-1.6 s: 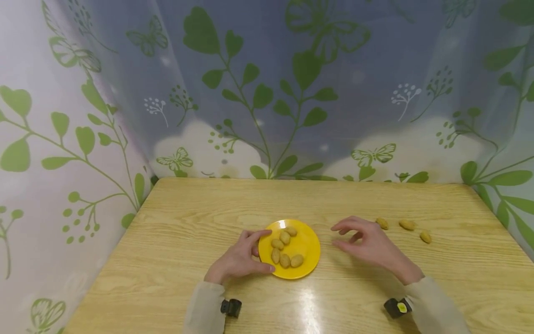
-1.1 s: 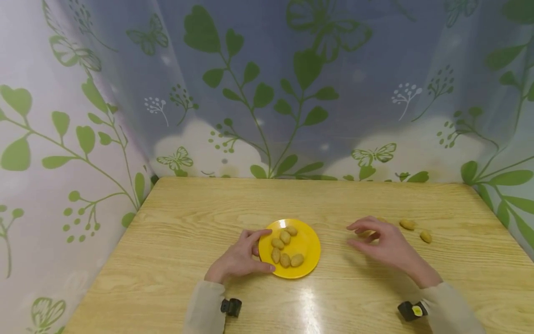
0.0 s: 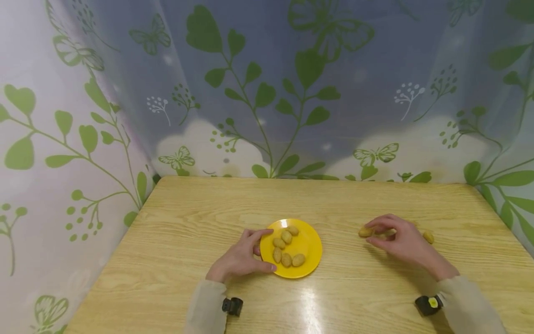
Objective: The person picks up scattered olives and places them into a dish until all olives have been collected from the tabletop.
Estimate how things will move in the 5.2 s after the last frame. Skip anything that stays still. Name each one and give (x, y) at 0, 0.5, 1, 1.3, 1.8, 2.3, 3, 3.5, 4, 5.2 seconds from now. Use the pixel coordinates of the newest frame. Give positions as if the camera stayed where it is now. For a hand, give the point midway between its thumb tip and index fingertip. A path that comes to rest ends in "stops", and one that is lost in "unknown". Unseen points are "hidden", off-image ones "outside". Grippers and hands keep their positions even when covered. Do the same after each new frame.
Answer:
yellow-green olive: (365, 232) (366, 232) (365, 232) (366, 234) (366, 237) (360, 240) (346, 241) (332, 240) (319, 241) (296, 244)
right hand: (362, 231) (362, 230) (361, 229) (361, 231) (361, 235) (356, 237) (343, 240) (330, 239) (316, 240) (295, 243)

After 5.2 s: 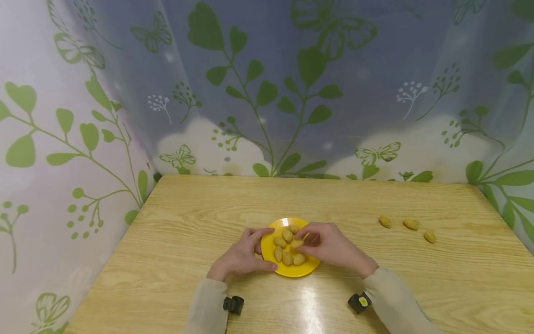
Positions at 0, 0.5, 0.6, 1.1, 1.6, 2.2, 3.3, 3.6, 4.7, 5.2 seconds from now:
right hand: (296, 242) (290, 243) (290, 243) (293, 242) (299, 240) (314, 238) (341, 239) (352, 239) (396, 240) (408, 238)

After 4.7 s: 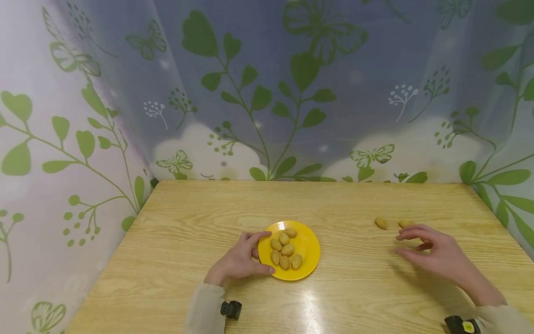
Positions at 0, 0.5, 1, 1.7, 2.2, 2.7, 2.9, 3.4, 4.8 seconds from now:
yellow-green olive: (425, 237) (425, 237) (425, 237) (425, 237) (425, 236) (426, 236) (426, 236) (421, 238) (381, 248)
right hand: (391, 241) (404, 238) (414, 236) (416, 233) (415, 233) (414, 233) (414, 233) (412, 235) (376, 245)

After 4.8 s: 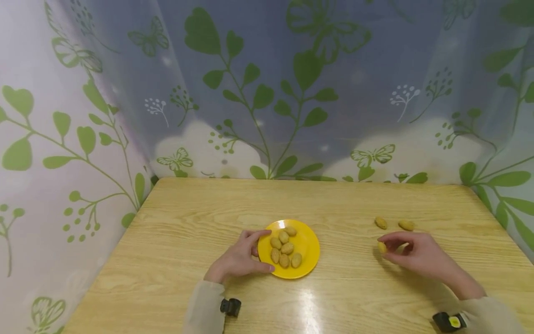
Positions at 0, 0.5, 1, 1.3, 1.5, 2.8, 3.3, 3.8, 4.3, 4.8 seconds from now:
yellow-green olive: (381, 248) (368, 248) (353, 246) (344, 246) (340, 247) (307, 251) (301, 252) stops
right hand: (376, 244) (363, 244) (349, 244) (340, 244) (337, 244) (306, 248) (299, 250) (299, 251) (303, 249) (315, 245)

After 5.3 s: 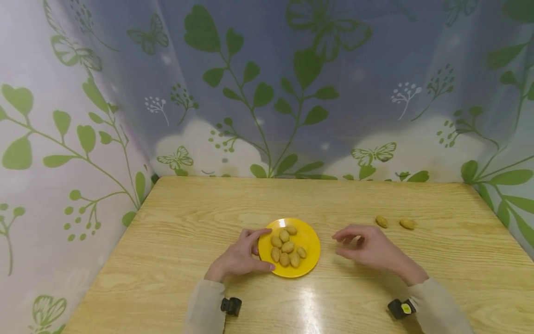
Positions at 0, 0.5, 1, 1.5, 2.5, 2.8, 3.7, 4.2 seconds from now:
right hand: (331, 241) (346, 238) (365, 234) (381, 232) (399, 223) stops

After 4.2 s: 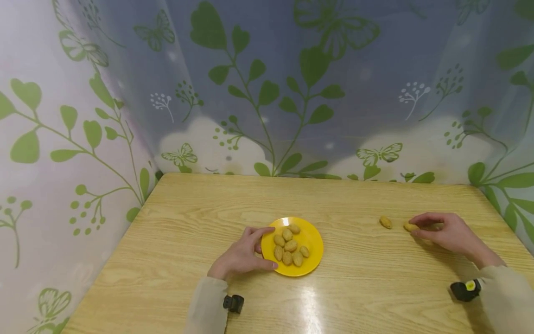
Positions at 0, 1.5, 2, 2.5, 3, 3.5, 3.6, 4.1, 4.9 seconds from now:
yellow-green olive: (411, 227) (402, 237) (394, 241) (376, 241) (361, 240) (349, 240) (347, 240) (334, 239) (320, 237)
right hand: (403, 224) (395, 234) (388, 238) (372, 240) (355, 238) (344, 238) (342, 238) (330, 238) (317, 235)

